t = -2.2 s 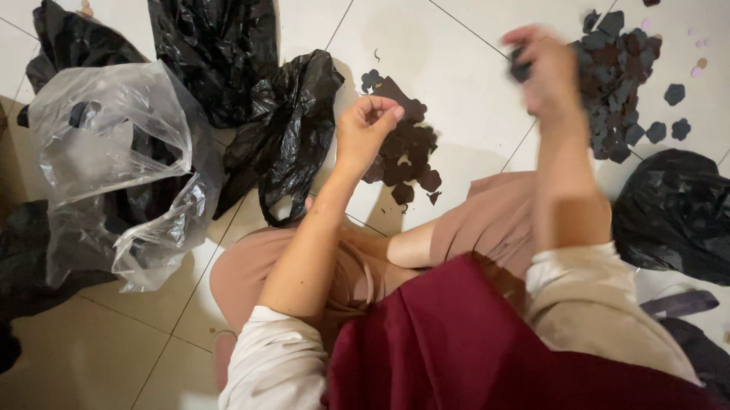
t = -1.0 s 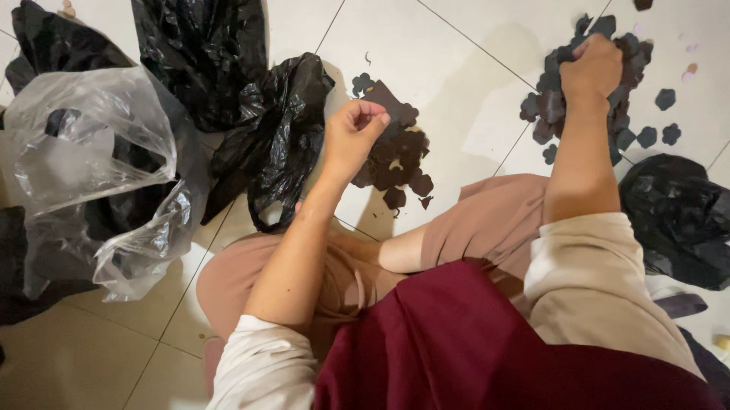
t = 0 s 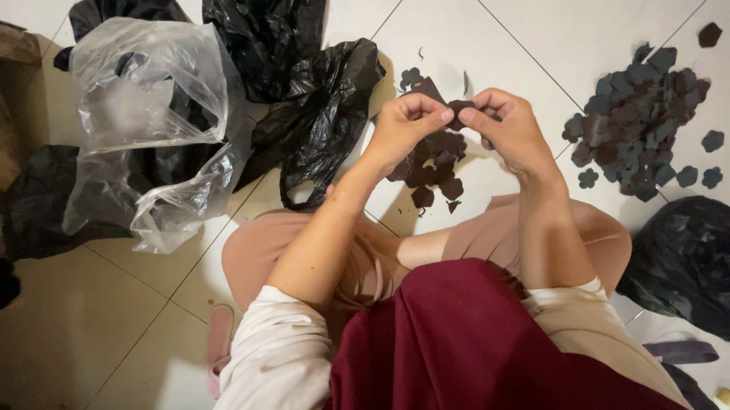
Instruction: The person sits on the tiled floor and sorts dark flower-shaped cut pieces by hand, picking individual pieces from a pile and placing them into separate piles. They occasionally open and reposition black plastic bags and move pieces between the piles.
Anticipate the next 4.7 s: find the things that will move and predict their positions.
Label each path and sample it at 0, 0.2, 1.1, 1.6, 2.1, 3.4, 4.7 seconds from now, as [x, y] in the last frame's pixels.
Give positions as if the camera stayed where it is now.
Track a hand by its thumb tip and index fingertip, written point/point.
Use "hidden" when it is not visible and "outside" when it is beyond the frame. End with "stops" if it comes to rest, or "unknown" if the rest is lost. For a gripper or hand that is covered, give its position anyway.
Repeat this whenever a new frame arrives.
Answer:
dark brown pentagon cutout: [467, 83] [467, 83] [467, 83] [467, 83] [467, 83] [454, 98] [451, 107]
dark layered petal cutout: [459, 113] [459, 114] [447, 98] [454, 100] [480, 87] hidden hidden
left hand: [445, 114]/[444, 114] [444, 114]/[447, 117] [445, 108]/[441, 107] [435, 104]/[433, 107] [418, 90]/[418, 94] [439, 109]/[432, 104] [447, 125]/[441, 121]
right hand: [462, 115]/[466, 111] [466, 111]/[469, 109] [455, 112]/[459, 107] [472, 102]/[471, 101] [485, 87]/[490, 88] [444, 109]/[449, 104] [458, 121]/[462, 115]

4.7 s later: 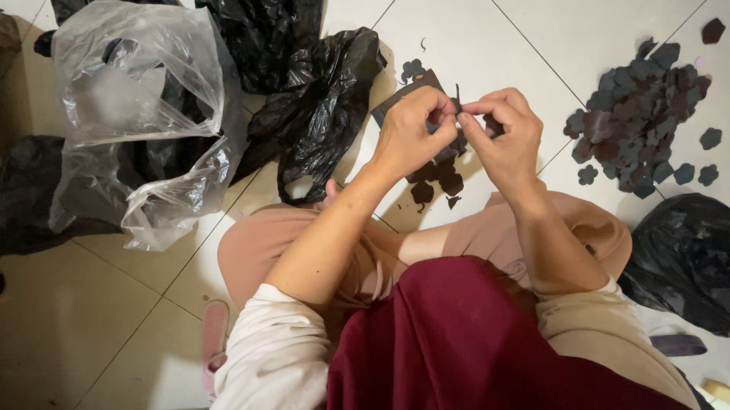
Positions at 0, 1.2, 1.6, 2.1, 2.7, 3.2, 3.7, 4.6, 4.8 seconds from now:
black plastic bag with handles: [319, 112] [319, 112] [319, 112] [319, 112] [319, 112] [319, 112] [305, 107] [315, 106] [316, 107]
small dark grey flower cutout: [413, 69] [413, 69] [413, 69] [413, 69] [413, 69] [413, 69] [413, 69] [414, 72] [445, 60]
dark brown pentagon cutout: [457, 100] [458, 118] [456, 111] [460, 101] [467, 105] [637, 78] hidden hidden hidden
left hand: [452, 120]/[446, 115] [443, 113]/[446, 117] [444, 113]/[444, 119] [456, 108]/[447, 112] [442, 103]/[438, 107] [412, 129]/[404, 123] [358, 119]/[348, 110] [379, 121]/[375, 113] [380, 120]/[377, 112]
right hand: [463, 115]/[468, 109] [476, 119]/[473, 118] [464, 124]/[464, 115] [468, 109]/[469, 106] [491, 109]/[491, 103] [623, 89]/[645, 73] [585, 69]/[595, 60] [413, 73]/[413, 59] [445, 50]/[449, 35]

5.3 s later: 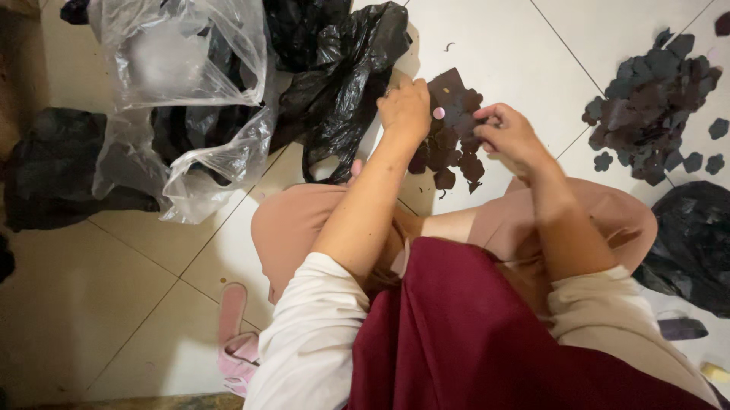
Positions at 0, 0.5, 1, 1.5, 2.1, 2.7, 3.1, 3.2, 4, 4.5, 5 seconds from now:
brown rectangular sheet: [443, 97] [440, 64] [442, 49] stops
dark brown flower cutout: hidden [495, 94] [487, 87] [493, 83] [486, 70] [484, 79] [483, 73] [482, 73] [482, 99] [486, 109] hidden
left hand: [419, 111]/[416, 90] [420, 86]/[413, 66] [477, 86]/[471, 87] [480, 88]/[477, 91] [483, 90]/[477, 87] [471, 79]/[467, 84] [483, 87]/[469, 87] [485, 86]/[470, 86] [481, 98]/[469, 95] [449, 110]/[445, 99] [456, 105]/[447, 101]
right hand: [476, 131]/[479, 116] [490, 103]/[492, 100] [490, 91]/[488, 86] [494, 90]/[497, 78] [490, 90]/[493, 88] [500, 87]/[499, 86] [487, 81]/[485, 81] [487, 82]/[486, 81] [488, 83]/[483, 81] [476, 124]/[481, 108] [474, 100]/[480, 94]

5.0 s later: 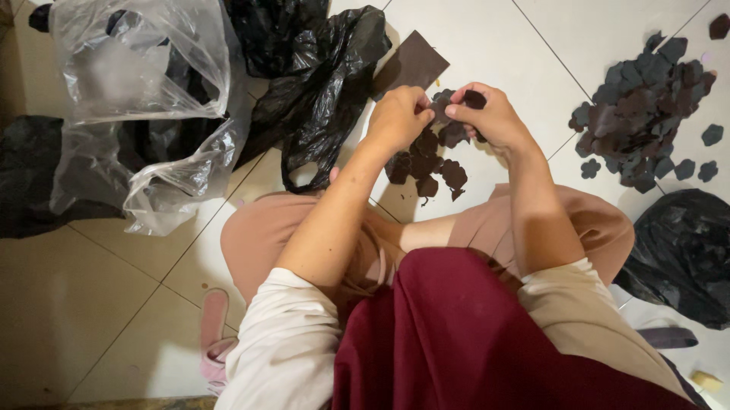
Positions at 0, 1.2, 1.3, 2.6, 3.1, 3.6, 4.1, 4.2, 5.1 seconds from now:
dark brown flower cutout: [473, 100] [451, 87] [450, 86] [463, 92] [665, 87] hidden hidden hidden hidden
small stack of dark flower cutouts: hidden hidden hidden hidden hidden hidden [460, 81] [451, 90] [459, 98]
left hand: [432, 114]/[423, 110] [444, 97]/[436, 96] [444, 99]/[437, 97] [443, 89]/[444, 92] [447, 98]/[444, 102] [428, 62]/[430, 64] [425, 57]/[425, 60] stops
right hand: [448, 111]/[455, 104] [452, 98]/[456, 97] [452, 99]/[455, 99] [482, 93]/[477, 90] [645, 87]/[645, 89] [454, 103]/[462, 83] [458, 86]/[461, 77] [458, 91]/[457, 82] [447, 105]/[445, 88]

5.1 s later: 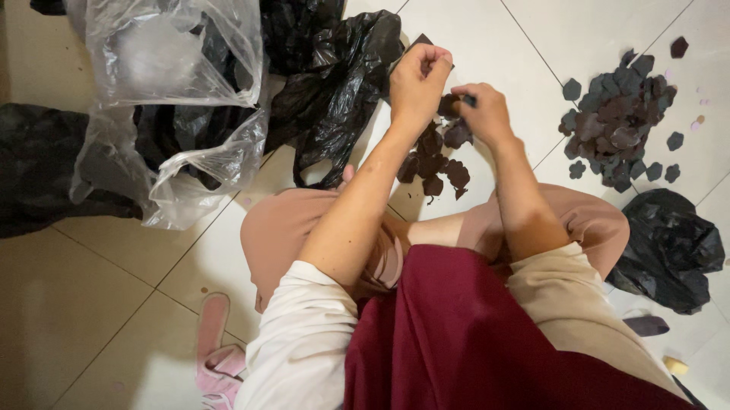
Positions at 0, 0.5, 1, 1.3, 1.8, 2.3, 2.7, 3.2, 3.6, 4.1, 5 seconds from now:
small stack of dark flower cutouts: [468, 100] [469, 94] [471, 95] [470, 90] [468, 90] [475, 105] [512, 102] hidden hidden hidden hidden
left hand: [447, 56]/[446, 58] [445, 62]/[441, 60] [461, 97]/[452, 90] [456, 94]/[452, 84] [446, 84]/[444, 70] [450, 84]/[445, 80] [457, 93]/[450, 85] [446, 86]/[443, 78] [443, 85]/[440, 77] [442, 82]/[440, 76] [455, 111]/[448, 103]
right hand: [456, 107]/[455, 90] [452, 97]/[455, 92] [469, 81]/[474, 79] [472, 78]/[480, 77] [457, 91]/[459, 79] [468, 91]/[465, 78] [507, 94]/[510, 87] [471, 114]/[477, 95] [444, 96]/[445, 98] [434, 88]/[439, 89] [471, 121]/[475, 117]

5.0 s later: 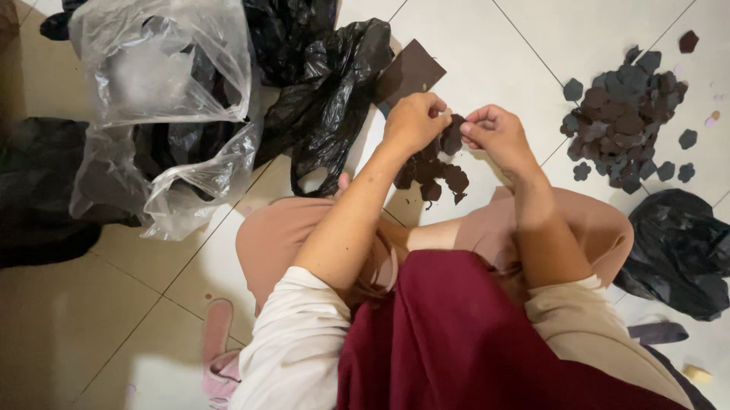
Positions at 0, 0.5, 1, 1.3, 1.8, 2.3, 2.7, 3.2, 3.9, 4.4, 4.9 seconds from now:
dark layered flower cutout: [455, 125] [480, 107] [470, 91] [470, 90] [472, 96] [472, 105] [482, 95] [476, 89] [478, 92] [490, 103] [447, 124]
left hand: [447, 117]/[441, 109] [461, 105]/[463, 111] [463, 103]/[461, 107] [467, 103]/[463, 106] [464, 111]/[459, 112] [463, 104]/[465, 113] [473, 104]/[469, 106] [470, 98]/[469, 101] [468, 92]/[462, 94] [475, 115]/[468, 105] [485, 334]/[487, 308]
right hand: [463, 126]/[467, 122] [481, 107]/[481, 99] [474, 111]/[478, 105] [476, 109]/[479, 108] [473, 114]/[480, 113] [476, 114]/[477, 120] [481, 109]/[482, 113] [481, 105]/[478, 99] [488, 88]/[482, 85] [505, 89]/[493, 104] [426, 129]/[424, 119]

